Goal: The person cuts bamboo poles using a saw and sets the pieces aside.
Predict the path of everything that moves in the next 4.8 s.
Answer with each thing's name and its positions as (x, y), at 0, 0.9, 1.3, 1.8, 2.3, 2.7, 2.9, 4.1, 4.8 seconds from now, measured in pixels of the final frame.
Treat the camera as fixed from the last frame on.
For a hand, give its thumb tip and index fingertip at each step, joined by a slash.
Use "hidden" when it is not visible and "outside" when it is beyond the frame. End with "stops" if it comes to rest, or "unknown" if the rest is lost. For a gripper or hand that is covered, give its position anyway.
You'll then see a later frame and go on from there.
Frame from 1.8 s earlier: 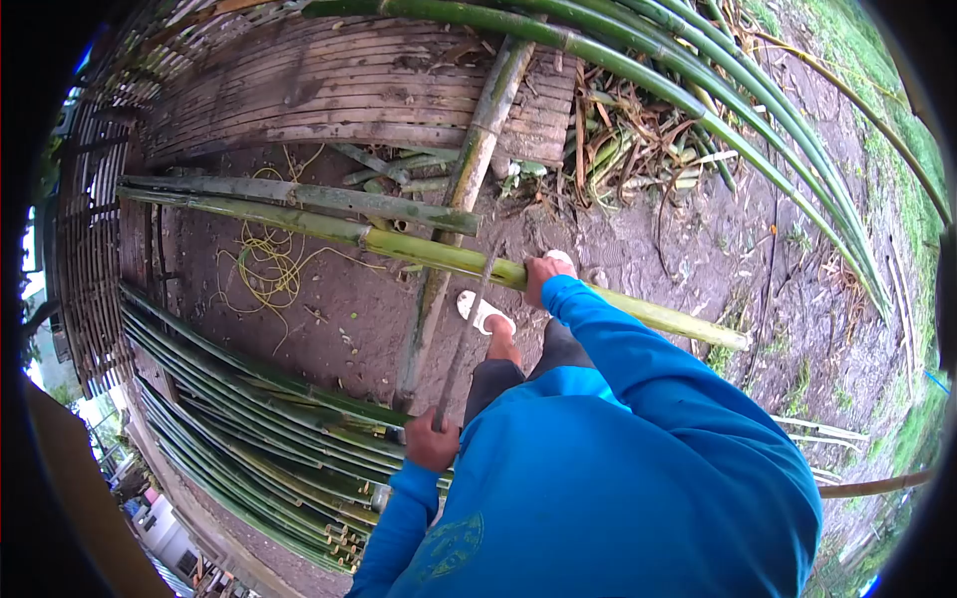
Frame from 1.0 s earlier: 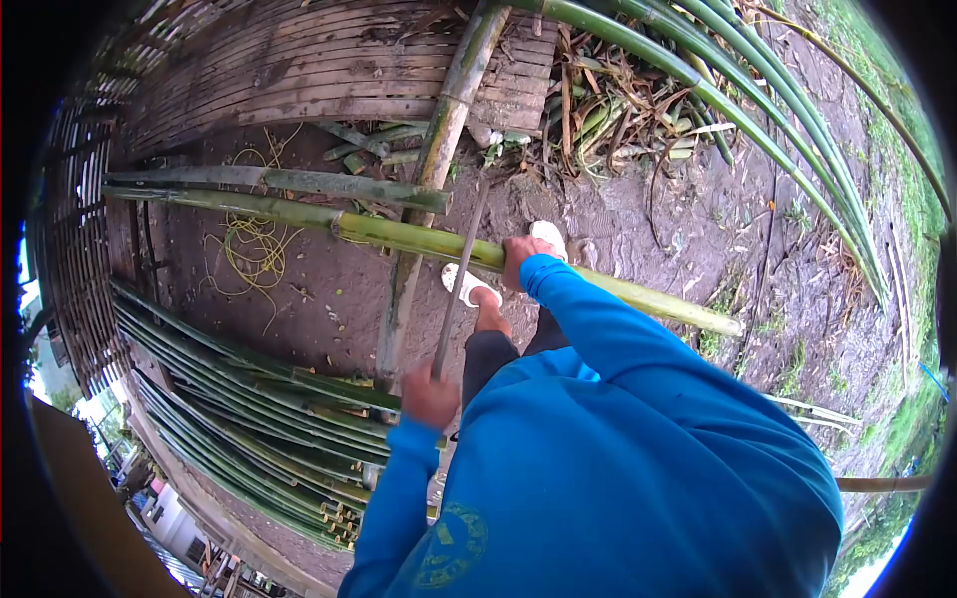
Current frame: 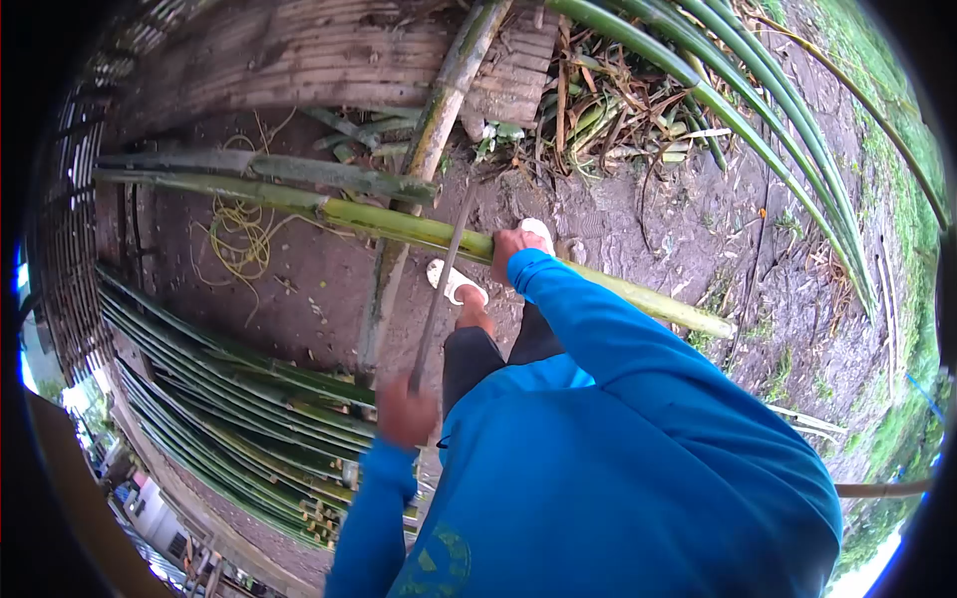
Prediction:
bow saw: (443, 284) (458, 237) (463, 222) (452, 248) (462, 213) (436, 327) (455, 228) (452, 264) (464, 360)
yellow-green bamboo pole: (307, 203) (307, 209) (303, 212) (309, 210) (301, 211) (296, 212) (306, 216) (236, 200) (236, 200)
short pale yellow bamboo piece: hidden hidden hidden hidden hidden hidden hidden (510, 274) outside
left hand: (424, 382)/(423, 378) (439, 316)/(434, 318) (447, 301)/(441, 306) (430, 333)/(425, 332) (452, 287)/(447, 291) (421, 416)/(419, 407) (442, 300)/(440, 296) (453, 291)/(450, 291) (456, 406)/(452, 401)
right hand: (506, 262)/(506, 253) (491, 278)/(505, 259) (502, 276)/(500, 261) (491, 274)/(501, 256) (495, 271)/(497, 258) (494, 272)/(497, 259) (496, 271)/(497, 257) (498, 297)/(505, 274) outside

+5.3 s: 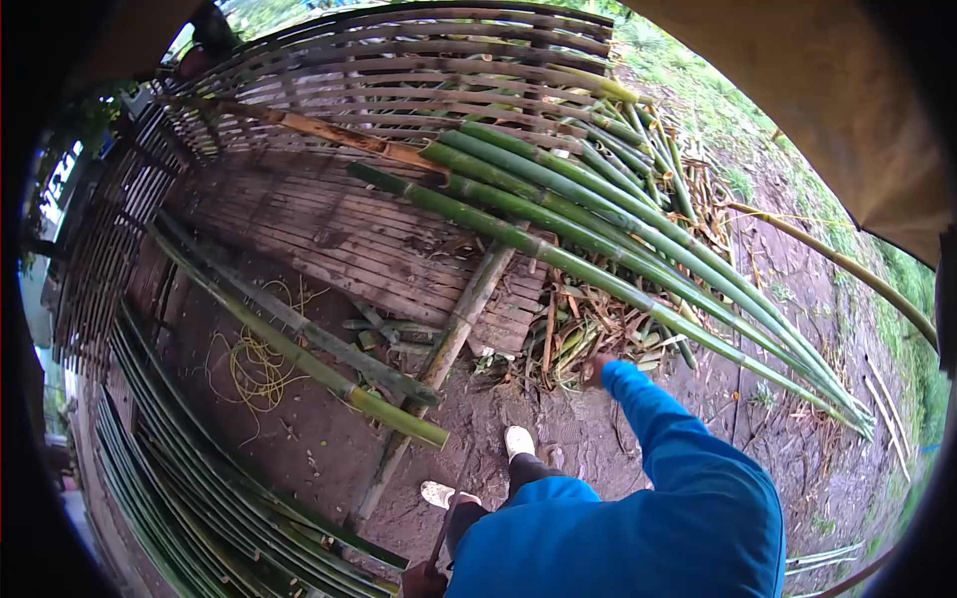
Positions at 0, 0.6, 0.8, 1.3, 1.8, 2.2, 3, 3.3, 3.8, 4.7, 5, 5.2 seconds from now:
bow saw: (444, 529) (347, 552) (343, 564) (323, 566) (314, 569) (267, 577) (367, 502) (381, 484) (396, 427) (362, 474) (361, 487) (367, 479)
yellow-green bamboo pole: (287, 348) (279, 356) (259, 361) (238, 383) (227, 438) (221, 535) stops
glossy dark green bamboo pole: (553, 257) (553, 257) (553, 257) (553, 257) (553, 257) (553, 257) (553, 257) (545, 253) (448, 325) (247, 352) (280, 359) (297, 358)
left hand: (439, 573)/(431, 566) outside outside outside outside outside (404, 586)/(394, 589) (406, 551)/(402, 559) (397, 484)/(390, 482) (379, 518)/(372, 507) (380, 526)/(375, 519) (386, 524)/(382, 526)
right hand: (583, 387)/(586, 367) (432, 437)/(446, 420) (424, 466)/(440, 451) (448, 506)/(458, 483) (431, 502)/(436, 482) outside/(358, 592) (629, 317)/(636, 291) (628, 302)/(628, 278) (605, 383)/(606, 369) (421, 405)/(419, 365) (595, 442)/(589, 404) (610, 442)/(604, 412)

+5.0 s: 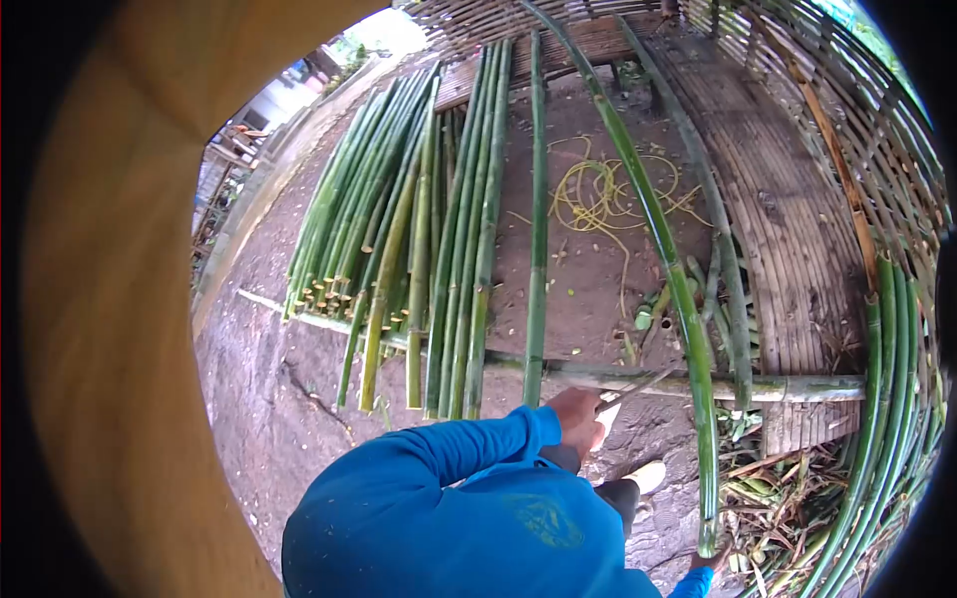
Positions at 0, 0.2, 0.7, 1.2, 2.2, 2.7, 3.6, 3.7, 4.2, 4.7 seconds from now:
bow saw: (631, 389) (648, 393) (656, 361) (657, 334) (671, 404) (691, 417) (659, 426) (694, 424) (713, 424) (702, 424)
glossy dark green bamboo pole: (658, 224) (669, 242) (676, 231) (684, 233) (707, 252) (713, 279) (707, 284) (707, 293) stops
left hand: (598, 426)/(597, 415) (607, 434)/(597, 427) (622, 394)/(616, 385) (628, 368)/(620, 365) (585, 426)/(569, 417) (616, 419)/(609, 417) (584, 435)/(581, 433) (633, 429)/(628, 427) (651, 433)/(648, 429) (640, 435)/(638, 433)
right hand: (688, 559)/(723, 538) (685, 570)/(712, 552) (679, 547)/(698, 540) (664, 540)/(689, 533) (688, 472)/(697, 467) (695, 473)/(700, 469) (682, 479)/(685, 474) (682, 478)/(685, 474) (680, 477)/(685, 473) (676, 473)/(681, 477)

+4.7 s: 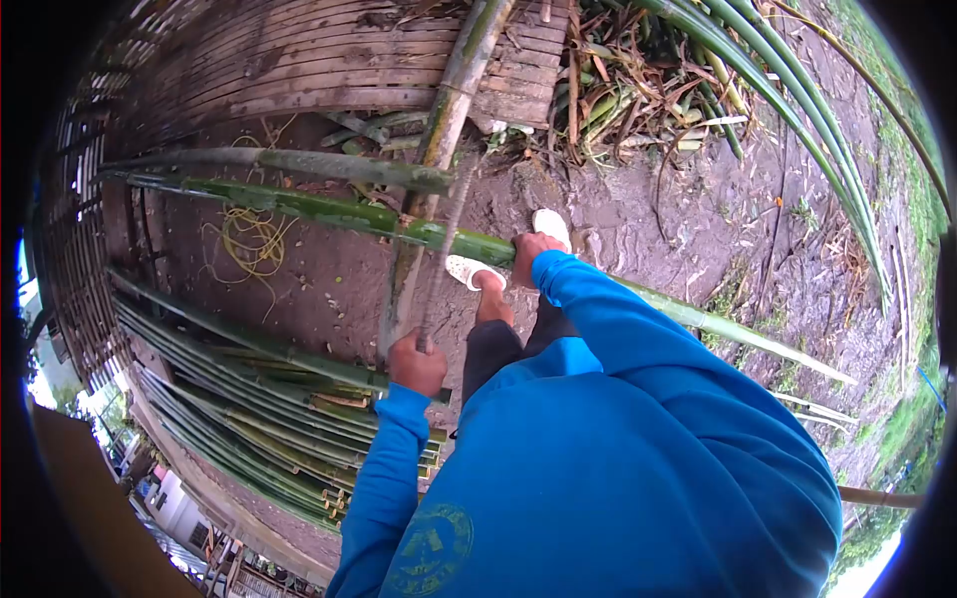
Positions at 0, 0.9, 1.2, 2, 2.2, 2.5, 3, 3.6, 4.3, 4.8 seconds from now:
bow saw: (447, 247) (449, 283) (456, 240) (460, 240) (450, 292) (448, 327) (447, 331) (450, 369) (422, 392) (423, 385)
glossy dark green bamboo pole: (307, 206) (298, 204) (307, 200) (302, 213) (300, 218) (310, 205) (306, 205) (281, 191) (248, 193) (253, 199)
tapered green bamboo pole: hidden hidden hidden hidden hidden hidden hidden (629, 206) (446, 176) (446, 176)
left hand: (433, 346)/(431, 347) (440, 364)/(426, 366) (431, 327)/(430, 320) (444, 308)/(443, 304) (436, 364)/(432, 358) (429, 419)/(425, 402) (432, 410)/(430, 395) (429, 444)/(426, 442) (430, 458)/(427, 457) (428, 452)/(427, 444)
right hand: (512, 275)/(525, 259) (508, 290)/(520, 267) (512, 280)/(516, 269) (505, 286)/(516, 274) (513, 293)/(521, 275) (519, 286)/(519, 266) (521, 282)/(521, 260) (575, 188)/(580, 163) (433, 289)/(432, 256) (514, 270)/(511, 233)

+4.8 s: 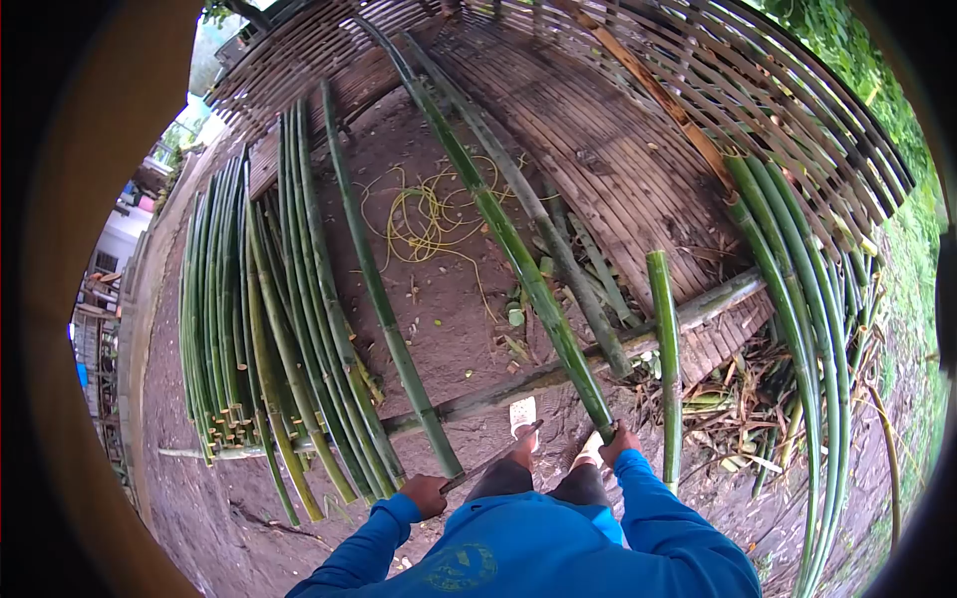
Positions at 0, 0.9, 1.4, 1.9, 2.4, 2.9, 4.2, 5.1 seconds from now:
bow saw: (493, 456) (501, 494) (516, 461) (499, 452) (450, 414) (402, 435) (489, 376) (518, 351)
glossy dark green bamboo pole: (501, 224) (357, 273) stops
tapered green bamboo pole: (670, 366) (670, 366) (678, 427) (650, 388) (594, 344) (588, 287) (470, 212) (549, 263)
left hand: (441, 497)/(443, 491) (482, 530)/(480, 527) (475, 518)/(468, 516) (458, 522)/(448, 525) (410, 461)/(409, 449) (377, 482)/(374, 481) (463, 433)/(457, 432) (496, 409)/(484, 403)
right hand: (601, 447)/(618, 425) (420, 486)/(401, 453) (661, 487)/(682, 467) (632, 448)/(641, 436) (599, 527)/(620, 499) (592, 489)/(606, 480) (535, 304)/(558, 273) (632, 454)/(639, 447)

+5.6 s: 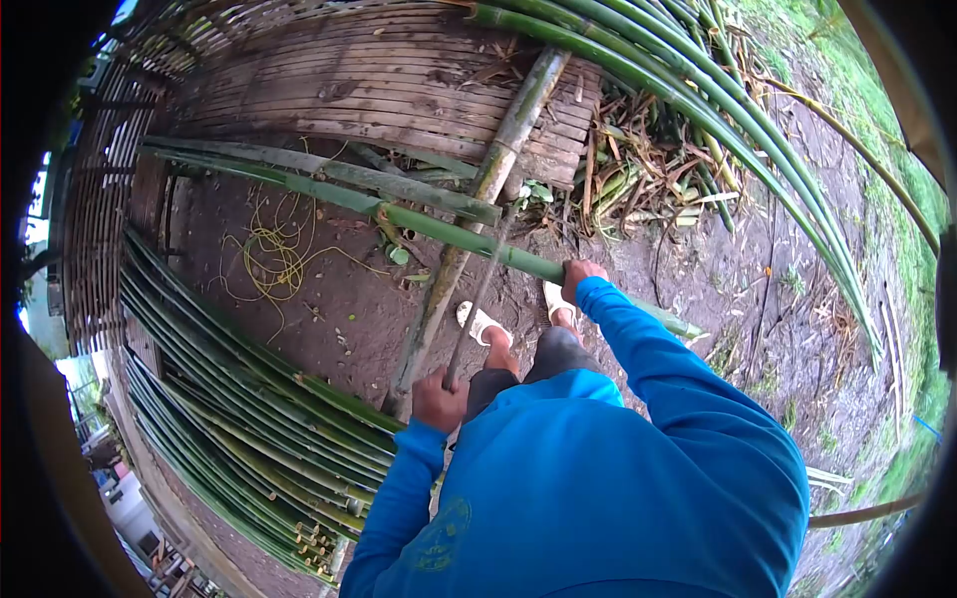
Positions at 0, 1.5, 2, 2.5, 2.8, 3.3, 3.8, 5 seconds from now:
bow saw: (483, 292) (506, 313) (496, 353) (526, 268) (519, 288) (493, 352) (506, 317) (494, 350)
tapered green bamboo pole: (411, 221) (437, 263) (438, 266) (449, 263) (444, 261) (439, 262) (444, 266) (436, 273)
left hand: (457, 380)/(448, 389) (479, 389)/(472, 395) (476, 422)/(470, 430) (505, 337)/(497, 338) (503, 359)/(494, 362) (480, 423)/(470, 429) (489, 391)/(480, 397) (489, 428)/(474, 428)
right hand: (571, 285)/(570, 278) (590, 333)/(586, 322) (590, 331)/(585, 319) (562, 313)/(564, 301) (536, 313)/(539, 300) stops

